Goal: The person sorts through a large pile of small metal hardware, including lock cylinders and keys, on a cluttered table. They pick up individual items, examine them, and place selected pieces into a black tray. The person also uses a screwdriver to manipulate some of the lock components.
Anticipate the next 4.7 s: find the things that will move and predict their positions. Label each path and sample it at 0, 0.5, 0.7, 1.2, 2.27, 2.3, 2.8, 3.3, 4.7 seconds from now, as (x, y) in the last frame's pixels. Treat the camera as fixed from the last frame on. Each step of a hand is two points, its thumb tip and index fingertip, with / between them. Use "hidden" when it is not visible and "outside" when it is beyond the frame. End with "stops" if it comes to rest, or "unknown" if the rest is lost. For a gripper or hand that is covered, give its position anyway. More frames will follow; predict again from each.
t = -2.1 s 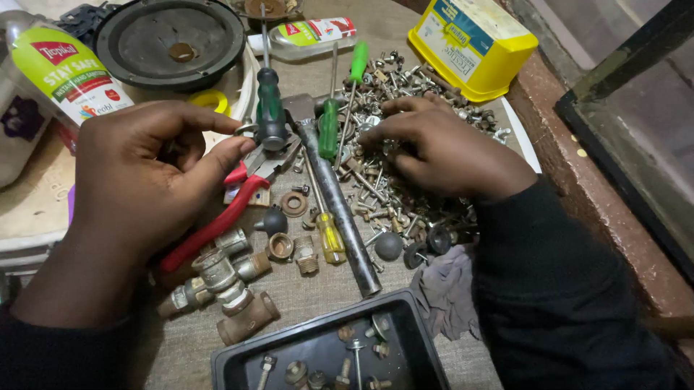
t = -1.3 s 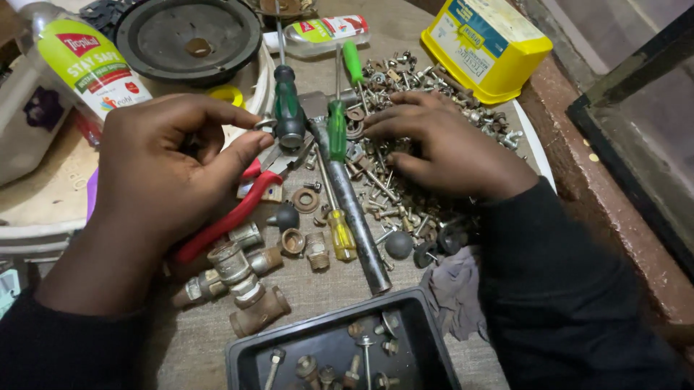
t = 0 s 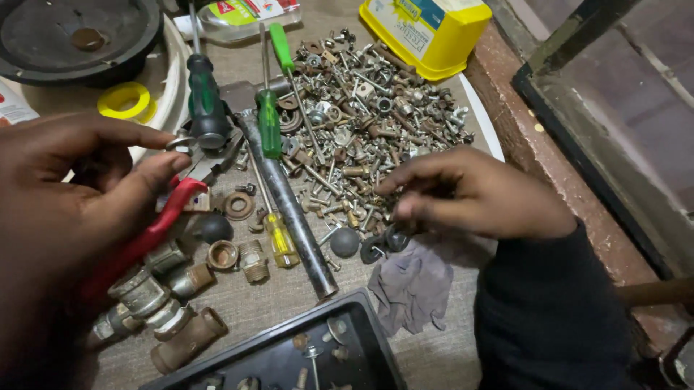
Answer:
silver metal washer: (181, 143) (182, 141) (185, 141) (189, 143) (207, 155) (208, 156) (215, 165) (216, 165) (222, 164)
black rubber ring: (398, 236) (419, 257) (416, 246) hidden hidden hidden hidden hidden hidden
left hand: (188, 152)/(172, 147) (183, 152)/(168, 141) (183, 154)/(172, 146) (188, 157)/(175, 147) (211, 173)/(200, 162) (211, 173)/(201, 163) (216, 182)/(206, 169) (218, 185)/(206, 173) (222, 185)/(219, 167)
right hand: (402, 214)/(377, 195) (415, 280)/(405, 254) (411, 267)/(405, 238) (384, 239)/(387, 230) (304, 179)/(298, 153) (303, 179)/(299, 153) (305, 179)/(300, 154) (304, 172)/(300, 148) outside

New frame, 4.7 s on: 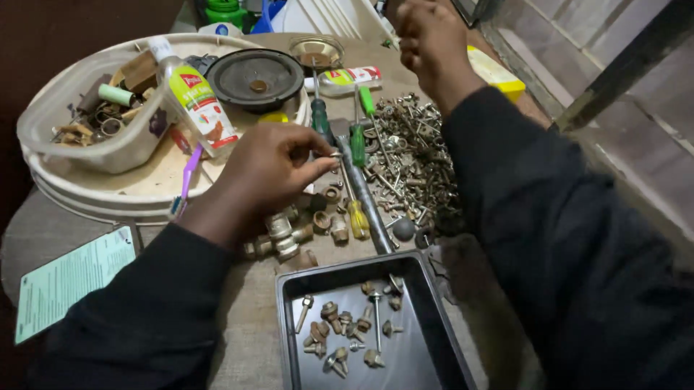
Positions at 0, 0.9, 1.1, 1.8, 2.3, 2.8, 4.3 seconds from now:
silver metal washer: (336, 155) (344, 163) (340, 164) (346, 172) stops
left hand: (334, 168)/(333, 158) (344, 170)/(345, 161) (338, 170)/(338, 161) (343, 178)/(343, 169) (342, 181)/(342, 172) stops
right hand: (401, 11)/(410, 7) (367, 149)/(358, 119) (362, 167)/(353, 157) (386, 151)/(360, 138) (467, 91)/(380, 92) (391, 134)/(381, 118) (380, 169)/(379, 159)

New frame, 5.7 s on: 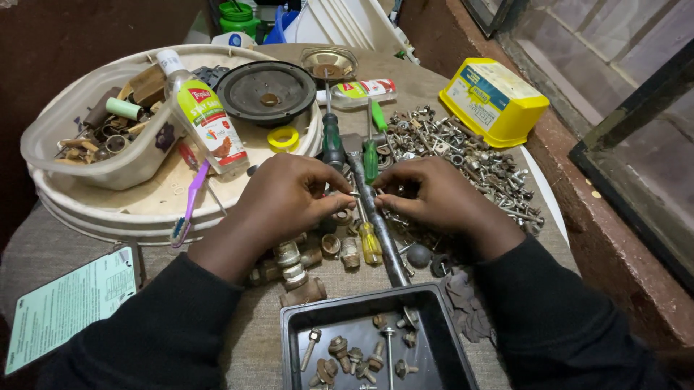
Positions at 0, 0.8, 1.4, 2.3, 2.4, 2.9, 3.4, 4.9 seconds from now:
left hand: (347, 197)/(349, 190) (349, 198)/(349, 190) (349, 198)/(351, 192) (352, 199)/(354, 192) (356, 203)/(359, 195) (356, 200)/(360, 192) stops
right hand: (377, 203)/(374, 189) (376, 197)/(372, 182) (375, 198)/(372, 184) (375, 198)/(369, 183) (370, 202)/(364, 186) (368, 207)/(362, 189) (368, 212)/(369, 198) (369, 220)/(364, 205)

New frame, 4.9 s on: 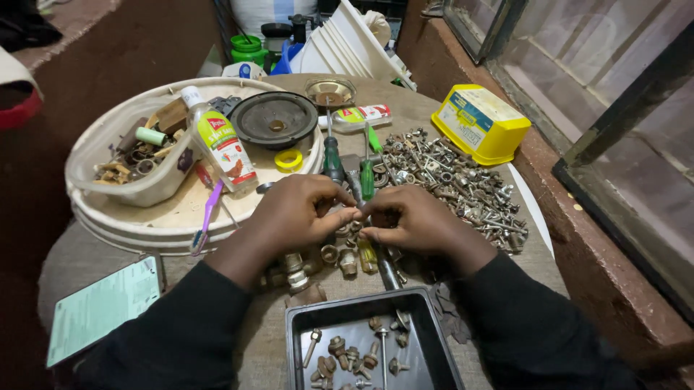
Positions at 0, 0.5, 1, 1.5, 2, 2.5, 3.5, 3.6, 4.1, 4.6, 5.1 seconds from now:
left hand: (356, 212)/(356, 204) (371, 132)/(351, 147) (309, 83)/(325, 81) outside outside (328, 196)/(320, 195) (336, 216)/(332, 212) (336, 216)/(333, 212) (336, 212)/(332, 208) stops
right hand: (364, 231)/(359, 218) outside outside/(356, 379) (381, 159)/(395, 170) (430, 120)/(430, 117) (334, 216)/(330, 211) (342, 218)/(345, 207) (343, 218)/(344, 208) (345, 225)/(346, 213) (345, 226)/(343, 217) (373, 192)/(369, 186)

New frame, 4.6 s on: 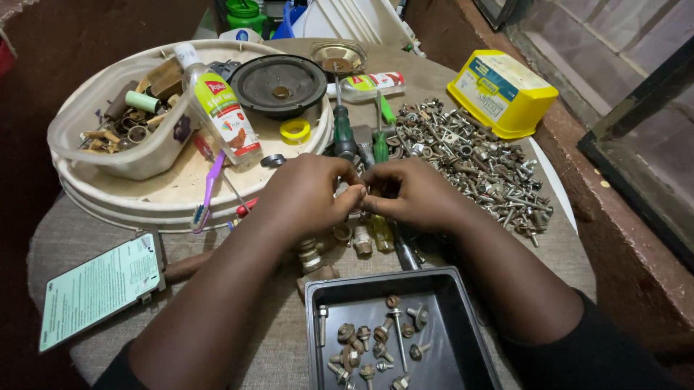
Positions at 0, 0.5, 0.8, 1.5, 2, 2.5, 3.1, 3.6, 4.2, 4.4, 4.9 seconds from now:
silver metal washer: (363, 186) hidden hidden hidden hidden hidden (362, 179) (365, 170) (368, 159) (371, 159) hidden
left hand: (355, 188)/(353, 185) (355, 184)/(354, 181) (352, 186)/(357, 180) (359, 190)/(361, 184) (340, 179)/(365, 164) (351, 178)/(364, 166) (362, 183)/(358, 182) (393, 142)/(376, 143) (368, 160)/(365, 159) (370, 164)/(366, 153) (376, 145)/(367, 135)
right hand: (364, 203)/(362, 193) (394, 166)/(389, 159) (418, 179)/(413, 167) (414, 186)/(407, 177) (423, 163)/(406, 147) (421, 153)/(414, 140) (385, 173)/(378, 163) (322, 329)/(267, 279) (366, 183)/(366, 180) (370, 184)/(373, 180) (367, 230)/(407, 83)

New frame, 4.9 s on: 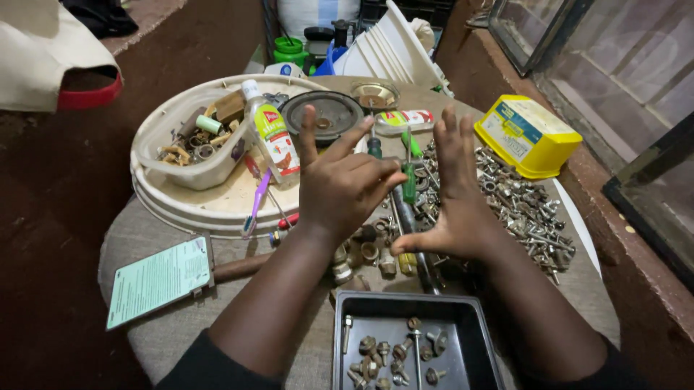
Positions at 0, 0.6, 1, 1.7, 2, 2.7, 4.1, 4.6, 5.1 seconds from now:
left hand: (407, 175)/(399, 166) (402, 181)/(399, 173) (403, 188)/(403, 185) (399, 196)/(405, 183) (397, 192)/(402, 182) (400, 202)/(402, 194) (396, 206)/(396, 203) (394, 202)/(397, 195) (396, 200)/(399, 192)
right hand: (393, 251)/(438, 126) (396, 212)/(397, 191) (393, 209)/(400, 200) (407, 192)/(410, 188) (409, 192)/(410, 190) (411, 199)/(412, 194) (410, 200)/(407, 196) (407, 199)/(403, 191) (411, 195)/(406, 191)

